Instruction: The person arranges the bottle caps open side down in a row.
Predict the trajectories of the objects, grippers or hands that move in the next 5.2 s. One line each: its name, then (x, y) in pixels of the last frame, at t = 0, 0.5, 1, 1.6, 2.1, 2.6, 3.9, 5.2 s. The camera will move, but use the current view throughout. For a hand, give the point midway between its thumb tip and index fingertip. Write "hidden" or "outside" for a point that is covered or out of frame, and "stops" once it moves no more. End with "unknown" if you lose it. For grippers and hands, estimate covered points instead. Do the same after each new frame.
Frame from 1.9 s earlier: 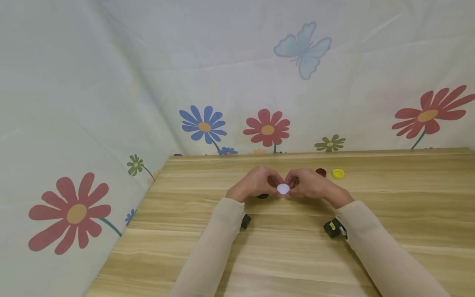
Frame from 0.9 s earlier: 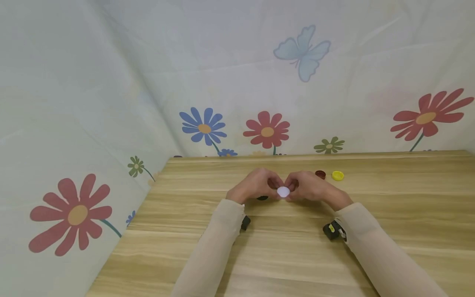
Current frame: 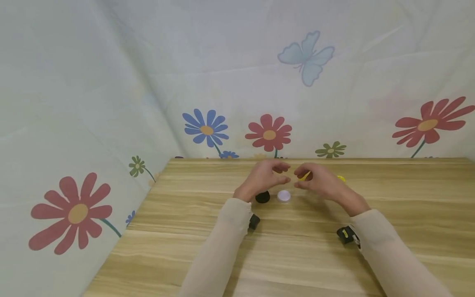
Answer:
left hand: (284, 173) (292, 167) (295, 168) (295, 172) (295, 177) (295, 179) (294, 177) (294, 172)
right hand: (288, 180) (298, 171) (300, 172) (301, 175) (301, 177) (301, 180) (299, 178) (298, 172)

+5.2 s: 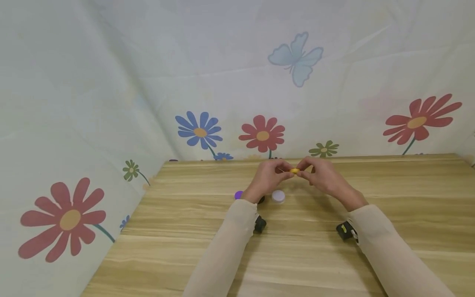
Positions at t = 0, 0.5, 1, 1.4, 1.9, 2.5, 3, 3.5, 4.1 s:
orange bottle cap: (295, 171) (295, 170) (295, 171) (295, 172) (295, 173) (295, 175) (295, 180) (295, 185) (296, 189)
left hand: (287, 172) (288, 172) (287, 171) (288, 172) (288, 173) (288, 176) (288, 182) (289, 187) (288, 190)
right hand: (292, 172) (292, 172) (292, 171) (291, 170) (290, 173) (292, 176) (291, 182) (292, 187) (292, 190)

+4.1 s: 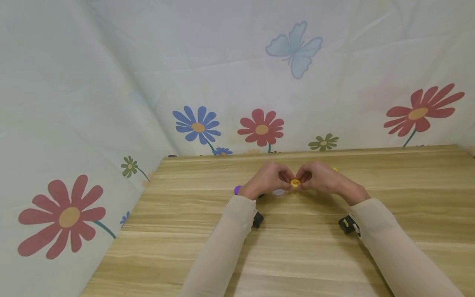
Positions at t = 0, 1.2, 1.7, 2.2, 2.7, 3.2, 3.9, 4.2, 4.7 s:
left hand: (287, 184) (288, 189) (288, 190) (287, 190) (287, 190) (288, 190) (289, 189) (294, 183) (304, 172)
right hand: (291, 184) (291, 190) (292, 190) (291, 191) (291, 191) (291, 191) (291, 188) (298, 180) (306, 173)

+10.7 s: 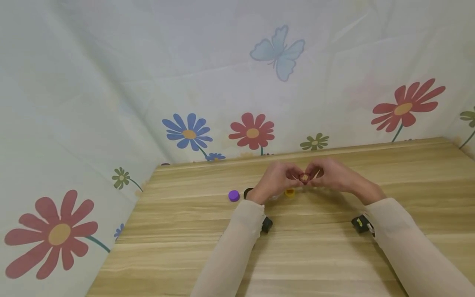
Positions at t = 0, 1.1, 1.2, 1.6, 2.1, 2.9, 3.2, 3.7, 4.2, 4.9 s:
dark red-brown bottle cap: (304, 177) (305, 186) (305, 187) stops
left hand: (297, 180) (298, 187) (298, 187) (298, 188) (298, 188) (301, 181) (305, 176) (311, 170) (313, 168) (313, 175)
right hand: (300, 180) (301, 189) (301, 189) (301, 190) (301, 190) (305, 181) (311, 176) (317, 170) (321, 169) (320, 175)

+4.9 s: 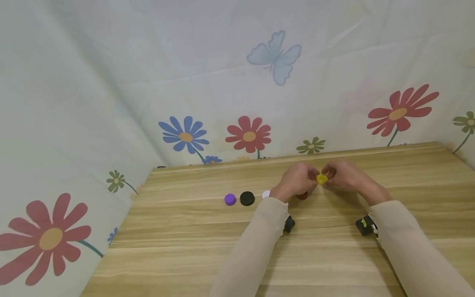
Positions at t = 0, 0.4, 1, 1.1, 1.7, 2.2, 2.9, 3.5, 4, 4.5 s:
right hand: (317, 178) (315, 178) (312, 175) (312, 175) (312, 171) (312, 170) (311, 176) (312, 180) (312, 185) (312, 188)

